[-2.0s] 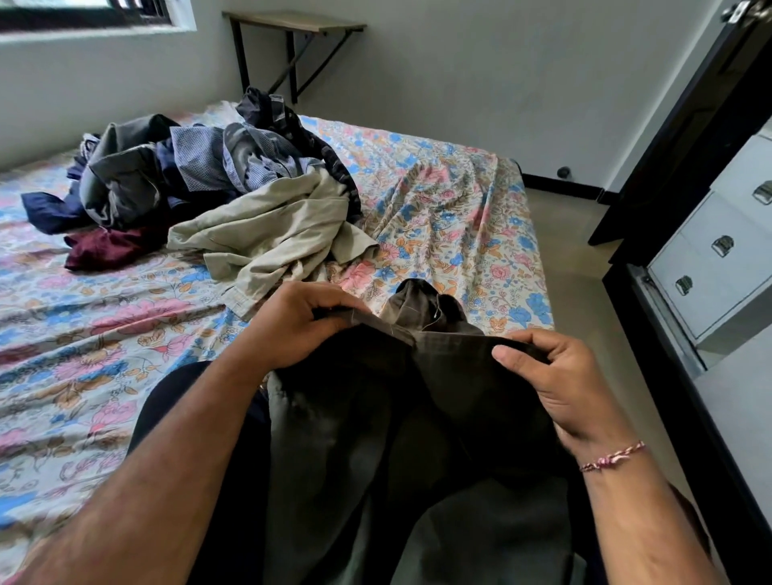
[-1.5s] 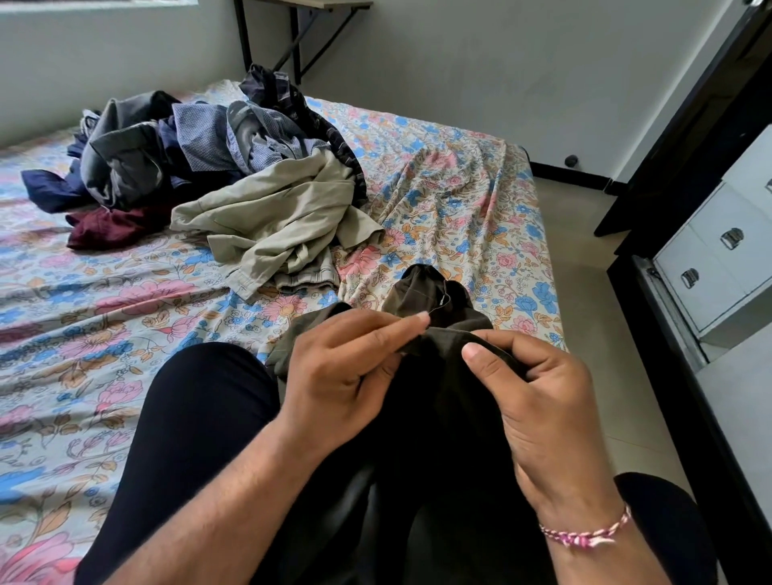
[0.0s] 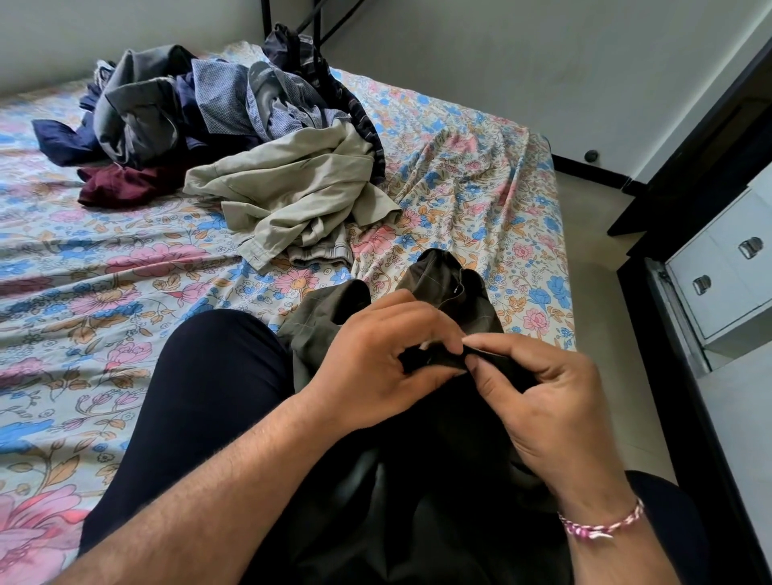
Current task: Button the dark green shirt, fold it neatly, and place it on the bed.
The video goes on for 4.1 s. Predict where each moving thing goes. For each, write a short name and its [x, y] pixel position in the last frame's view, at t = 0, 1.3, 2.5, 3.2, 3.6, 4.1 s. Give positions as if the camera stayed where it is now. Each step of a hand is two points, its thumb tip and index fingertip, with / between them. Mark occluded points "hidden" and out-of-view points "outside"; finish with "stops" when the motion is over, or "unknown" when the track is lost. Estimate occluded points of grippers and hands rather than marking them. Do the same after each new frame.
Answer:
dark green checked shirt: [422, 470] [427, 438] [485, 391] [472, 397] [465, 400] [447, 413]
left hand: [458, 361]/[452, 344] [387, 322]/[385, 317] [502, 224]/[499, 219] [510, 250]/[506, 253] [511, 275]/[510, 244] [498, 272]/[491, 262]
right hand: [468, 366]/[464, 345] [504, 337]/[515, 336] [563, 235]/[540, 234] [541, 260]/[535, 237] [534, 268]/[533, 250] [523, 272]/[534, 279]

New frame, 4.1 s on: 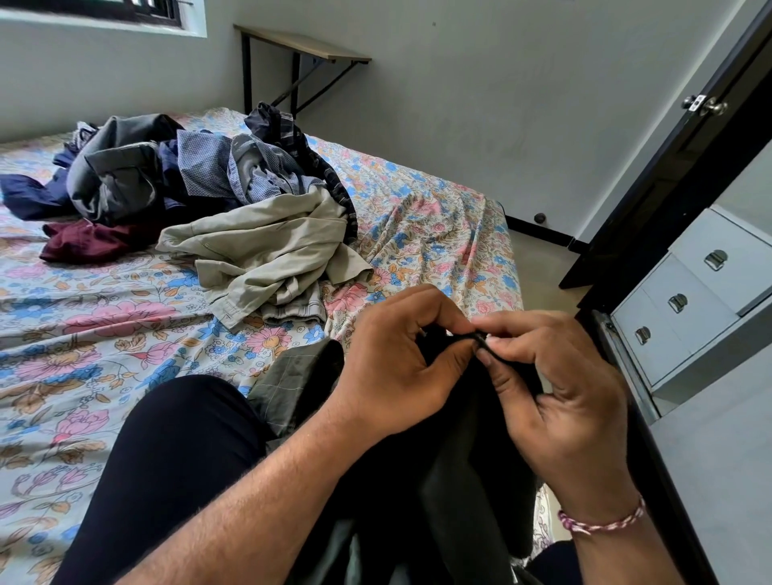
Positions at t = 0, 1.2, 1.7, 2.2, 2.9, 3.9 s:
dark green checked shirt: [422, 482] [482, 452] [458, 467] [448, 472] [425, 492] [394, 477]
left hand: [464, 343]/[458, 335] [461, 296]/[468, 294] [463, 314]/[467, 311] [459, 335]/[465, 315] [458, 350]/[459, 337] [377, 309]/[380, 308]
right hand: [486, 346]/[496, 352] [545, 318]/[529, 300] [505, 321]/[494, 306] [483, 331]/[486, 319] [471, 351]/[470, 345] [455, 402]/[451, 389]

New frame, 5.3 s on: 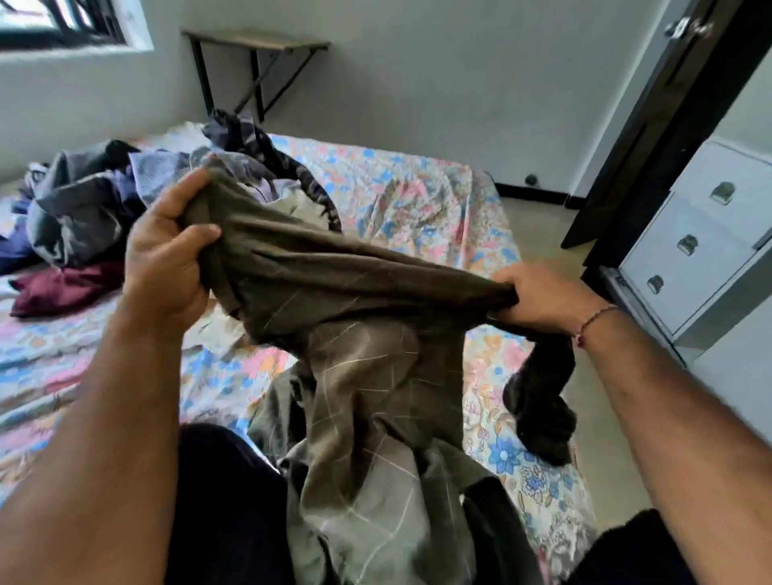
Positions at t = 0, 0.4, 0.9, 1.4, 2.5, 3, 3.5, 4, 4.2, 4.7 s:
dark green checked shirt: [380, 374] [376, 432] [359, 435] [385, 376] [369, 415] [358, 404] [370, 431] outside outside [380, 261]
left hand: [228, 240]/[224, 188] [349, 293]/[330, 252] [274, 279]/[280, 279] [189, 259]/[196, 243] [268, 350]/[273, 341] [284, 256]/[293, 245] [277, 392]/[292, 372] outside outside [203, 337]/[223, 297]
right hand: [489, 313]/[493, 306] [433, 280]/[432, 279] [409, 421]/[415, 411] [561, 324]/[561, 309] [488, 390]/[481, 385] [459, 367]/[453, 365] [437, 436]/[434, 426] outside outside [525, 349]/[510, 342]

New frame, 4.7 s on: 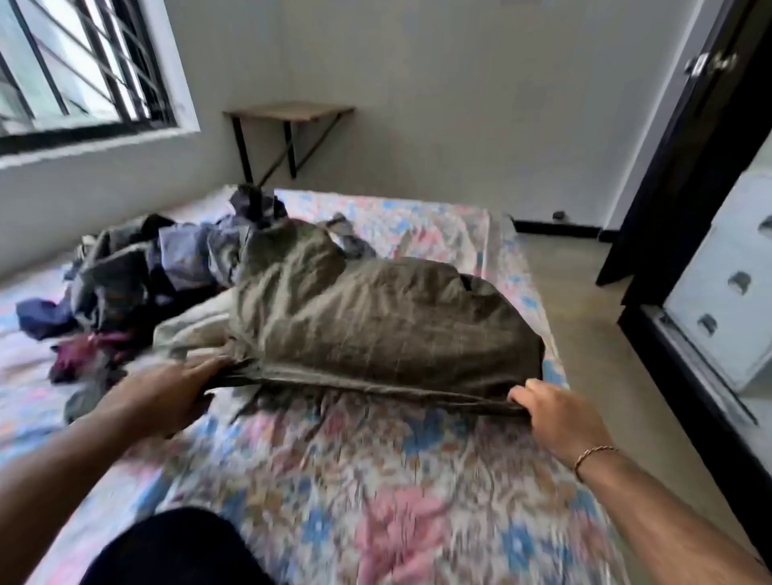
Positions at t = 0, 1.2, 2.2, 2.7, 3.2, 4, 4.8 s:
dark green checked shirt: [380, 326] [358, 380] [347, 388] [381, 358] [364, 353] [363, 408] [371, 419]
left hand: [202, 409]/[225, 367] [197, 407]/[199, 416] [173, 443]/[197, 432] [267, 316]/[254, 288] [288, 407]/[308, 347] [155, 438]/[186, 426] [235, 359]/[230, 349]
right hand: [541, 420]/[524, 412] [537, 542]/[502, 484] [561, 528]/[537, 520] [527, 384]/[535, 374] [519, 434]/[478, 385] [656, 547]/[575, 491] [520, 479]/[517, 455]

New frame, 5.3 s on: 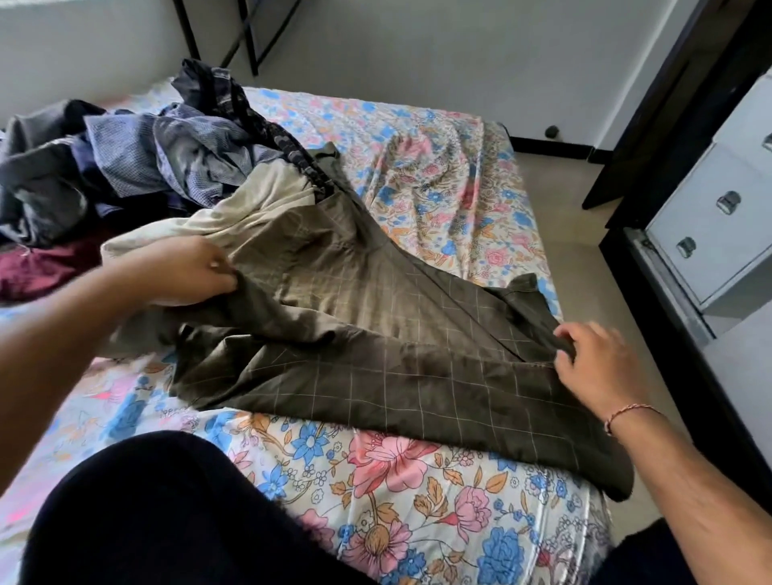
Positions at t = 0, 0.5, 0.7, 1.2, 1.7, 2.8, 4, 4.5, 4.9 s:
dark green checked shirt: [386, 344] [389, 343] [387, 344] [390, 341] [383, 344] [392, 338] [424, 335] [412, 359] [405, 365]
left hand: [225, 284]/[216, 283] [301, 341]/[315, 313] [296, 349]/[310, 329] [331, 329]/[324, 329] [316, 312]/[309, 321] [308, 321]/[295, 331] [365, 237]/[369, 234] [316, 317]/[329, 287] [380, 315]/[381, 303]
right hand: [566, 358]/[559, 347] [387, 390]/[380, 385] [435, 389]/[426, 371] [468, 463]/[489, 401] [589, 400]/[576, 372] [554, 350]/[542, 334] [518, 282]/[517, 279] [606, 347]/[573, 334] [560, 351]/[552, 330]

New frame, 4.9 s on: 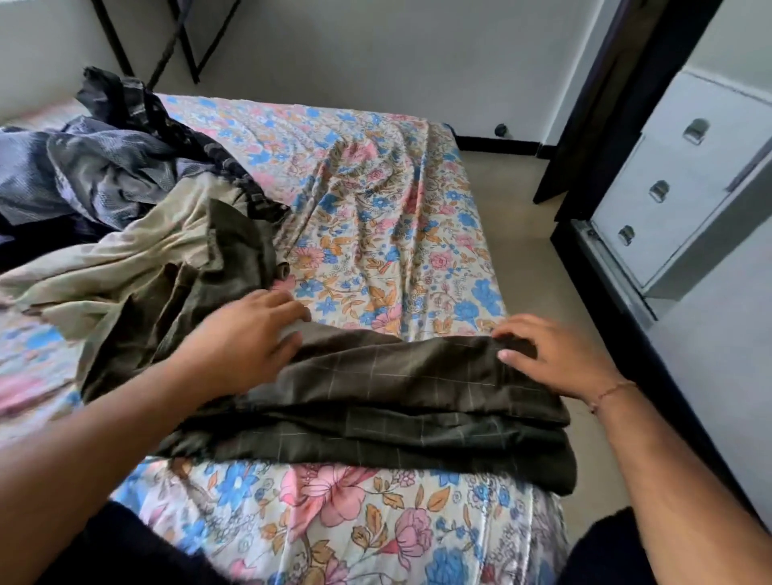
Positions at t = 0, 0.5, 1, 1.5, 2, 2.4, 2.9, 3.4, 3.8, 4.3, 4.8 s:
dark green checked shirt: [338, 386] [340, 403] [312, 382] [274, 383] [242, 363] [249, 367] [309, 384] [313, 388] [309, 389] [328, 391] [320, 388]
left hand: [303, 337]/[309, 323] [376, 363]/[366, 329] [439, 376]/[428, 325] [188, 288]/[185, 286] [170, 260]/[164, 260] [224, 279]/[229, 257] [274, 334]/[270, 330] [249, 333]/[240, 342] [251, 329]/[236, 332] [337, 380]/[335, 321] [361, 426]/[361, 353]
right hand: [496, 355]/[489, 334] [536, 375]/[532, 374] [479, 367]/[475, 342] [273, 301]/[270, 277] [222, 273]/[201, 269] [342, 279]/[340, 244] [436, 351]/[447, 330] [415, 376]/[404, 320] [500, 338]/[502, 330] [502, 353]/[526, 339] [527, 414]/[540, 410]

